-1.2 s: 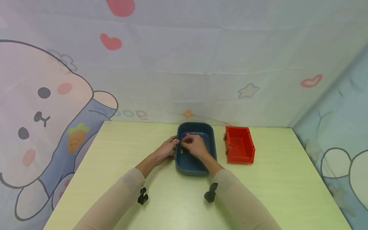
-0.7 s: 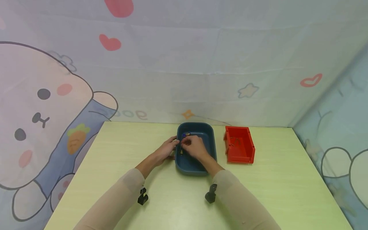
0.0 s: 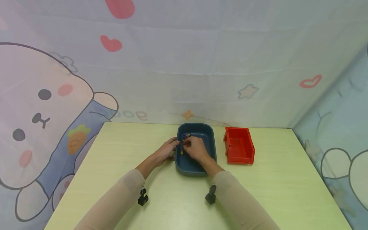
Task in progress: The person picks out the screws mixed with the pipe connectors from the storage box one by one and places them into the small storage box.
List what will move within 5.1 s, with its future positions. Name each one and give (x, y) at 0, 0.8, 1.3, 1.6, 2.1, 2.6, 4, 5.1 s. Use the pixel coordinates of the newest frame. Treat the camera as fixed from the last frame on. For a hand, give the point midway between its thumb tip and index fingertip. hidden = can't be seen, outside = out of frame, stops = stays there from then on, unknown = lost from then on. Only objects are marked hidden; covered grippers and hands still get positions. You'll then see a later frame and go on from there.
small screw: hidden hidden hidden hidden hidden hidden (183, 142) (194, 138)
right hand: (182, 144) (181, 143) (181, 144) (181, 144) (181, 145) (182, 148) (182, 143) (193, 136)

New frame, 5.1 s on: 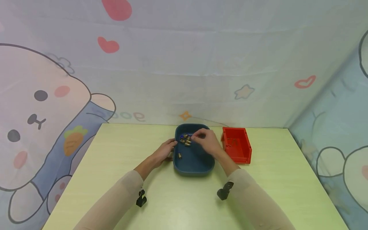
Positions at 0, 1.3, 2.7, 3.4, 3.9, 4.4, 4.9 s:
small screw: (191, 139) (213, 133) (230, 131) (235, 130) (234, 133) stops
right hand: (190, 137) (210, 131) (226, 130) (232, 129) (231, 132) stops

